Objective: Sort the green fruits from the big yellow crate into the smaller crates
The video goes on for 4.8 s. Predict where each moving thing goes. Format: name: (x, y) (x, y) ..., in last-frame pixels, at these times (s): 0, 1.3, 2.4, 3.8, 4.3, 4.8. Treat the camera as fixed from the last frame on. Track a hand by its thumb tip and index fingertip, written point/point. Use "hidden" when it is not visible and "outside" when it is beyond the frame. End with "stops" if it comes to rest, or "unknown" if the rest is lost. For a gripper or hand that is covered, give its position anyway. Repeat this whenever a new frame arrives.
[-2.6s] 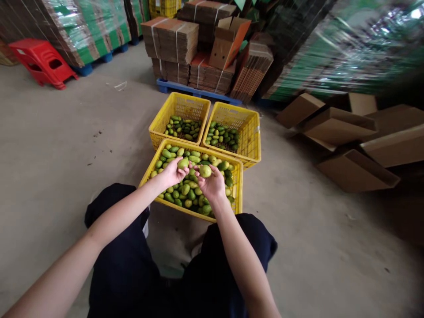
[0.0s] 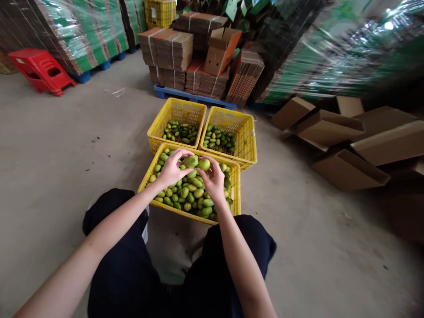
yellow-green mango: (190, 162) (186, 167) (184, 167) (161, 161) (176, 190) hidden
light green mango: (204, 164) (200, 174) (205, 174) hidden hidden hidden
left hand: (194, 169)/(193, 158) (189, 159)/(193, 168) (187, 155)/(195, 157) (162, 153)/(165, 149) (185, 175)/(184, 175) (189, 187)/(185, 189)
right hand: (196, 171)/(203, 158) (200, 165)/(195, 168) (208, 160)/(202, 164) (187, 192)/(183, 183) (193, 218)/(192, 204) (195, 215)/(193, 206)

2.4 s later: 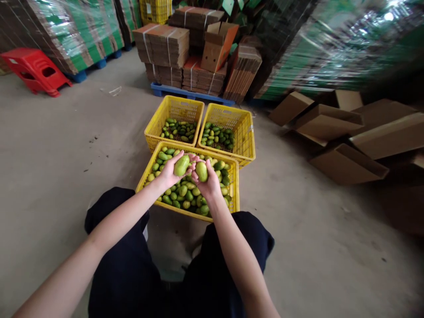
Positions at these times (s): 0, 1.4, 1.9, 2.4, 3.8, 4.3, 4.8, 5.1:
yellow-green mango: (182, 165) (158, 159) (174, 189) hidden hidden hidden hidden hidden
left hand: (184, 152)/(192, 155) (159, 151)/(161, 147) (182, 173)/(182, 173) (188, 185)/(183, 187) (180, 196)/(184, 191) (182, 195)/(183, 188) (190, 160)/(193, 168) (193, 164)/(195, 163)
right hand: (205, 157)/(198, 161) (185, 190)/(181, 181) (192, 216)/(190, 202) (194, 213)/(191, 204) (222, 169)/(217, 171) (225, 166)/(222, 167) (213, 173)/(209, 173) (215, 170)/(211, 169)

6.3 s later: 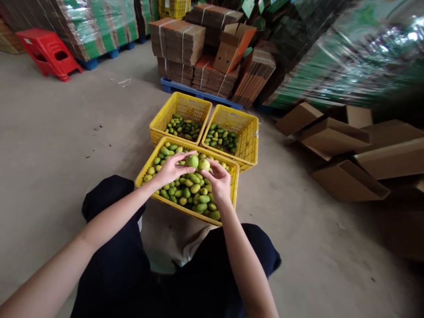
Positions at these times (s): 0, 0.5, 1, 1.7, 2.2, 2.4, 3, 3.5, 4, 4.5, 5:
yellow-green mango: (204, 166) (203, 166) (203, 174) (206, 179) (206, 174) (206, 172) (203, 181) (209, 194) (202, 189) (236, 148) (230, 156)
green mango: (192, 163) (191, 163) (191, 172) (179, 162) (184, 166) (182, 164) (178, 167) (174, 176) (180, 176) (209, 141) (209, 147)
left hand: (196, 171)/(197, 154) (193, 170)/(199, 155) (192, 164)/(193, 171) (187, 152)/(182, 158) (185, 152)/(191, 159) (189, 152)/(189, 158) (179, 154)/(184, 160) (180, 165)/(179, 167) (178, 166)/(180, 165) (206, 137)/(219, 137) (207, 141)/(212, 127)
right hand: (200, 171)/(206, 161) (201, 172)/(206, 163) (206, 163)/(201, 170) (205, 167)/(206, 172) (216, 160)/(203, 165) (200, 167)/(203, 167) (209, 169)/(201, 172) (207, 181)/(207, 186) (205, 177)/(199, 179) (240, 144)/(236, 142) (233, 152)/(231, 142)

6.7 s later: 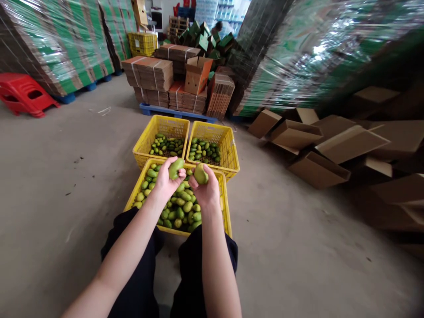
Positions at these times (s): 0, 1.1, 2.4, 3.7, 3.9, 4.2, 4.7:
yellow-green mango: (201, 175) (204, 180) (198, 178) (198, 178) (196, 177) (194, 177) (190, 176)
green mango: (176, 168) (178, 173) (176, 170) (176, 170) (173, 168) (186, 170) (202, 173)
left hand: (178, 158)/(180, 157) (180, 164)/(186, 162) (173, 155)/(179, 158) (175, 158)/(183, 158) (174, 157)/(181, 158) (181, 162)/(184, 161) (190, 170)/(192, 166)
right hand: (202, 165)/(200, 168) (209, 168)/(204, 171) (203, 165)/(196, 169) (202, 164)/(198, 170) (201, 165)/(196, 167) (182, 167)/(182, 163) (207, 164)/(196, 165)

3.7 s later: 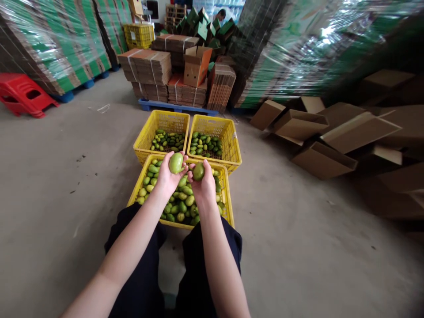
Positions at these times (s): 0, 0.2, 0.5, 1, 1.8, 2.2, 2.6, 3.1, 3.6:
yellow-green mango: (198, 171) (196, 171) (194, 170) (190, 169) (192, 159) (193, 160) (182, 161) (177, 164) (181, 167)
green mango: (176, 163) (172, 162) (185, 164) (201, 166) (212, 165) (208, 164) (209, 170) (205, 169) (209, 171)
left hand: (174, 151)/(182, 151) (173, 151)/(180, 152) (180, 155)/(184, 154) (190, 163)/(192, 159) (192, 165)/(192, 152) (195, 168)/(192, 151) (181, 157)/(188, 147) (174, 153)/(178, 149) (173, 157)/(180, 149)
right hand: (202, 157)/(198, 163) (201, 157)/(196, 160) (181, 161)/(181, 157) (207, 157)/(195, 158) (200, 165)/(211, 156) (199, 166)/(206, 159) (212, 160)/(208, 161) (212, 157)/(204, 152) (219, 161)/(208, 153)

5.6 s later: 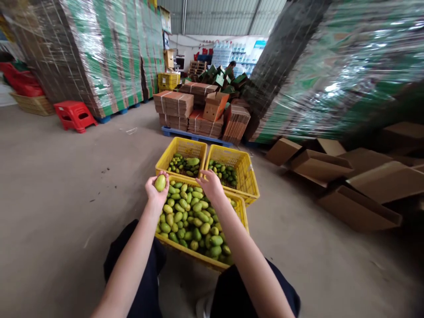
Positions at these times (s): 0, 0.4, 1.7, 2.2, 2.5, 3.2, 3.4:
yellow-green mango: (160, 183) (169, 200) hidden hidden hidden hidden hidden
dark green mango: hidden hidden hidden hidden (221, 226) (235, 228) (236, 228)
left hand: (159, 178)/(159, 173) (170, 196)/(170, 191) (203, 233)/(199, 227) (200, 245)/(195, 230) (213, 226)/(212, 213) (195, 225)/(191, 219) (199, 226)/(197, 217)
right hand: (193, 177)/(193, 173) (201, 253)/(197, 238) (223, 253)/(220, 240) (220, 247)/(219, 237) (222, 217)/(213, 219) (236, 220)/(233, 221) (237, 220)/(233, 221)

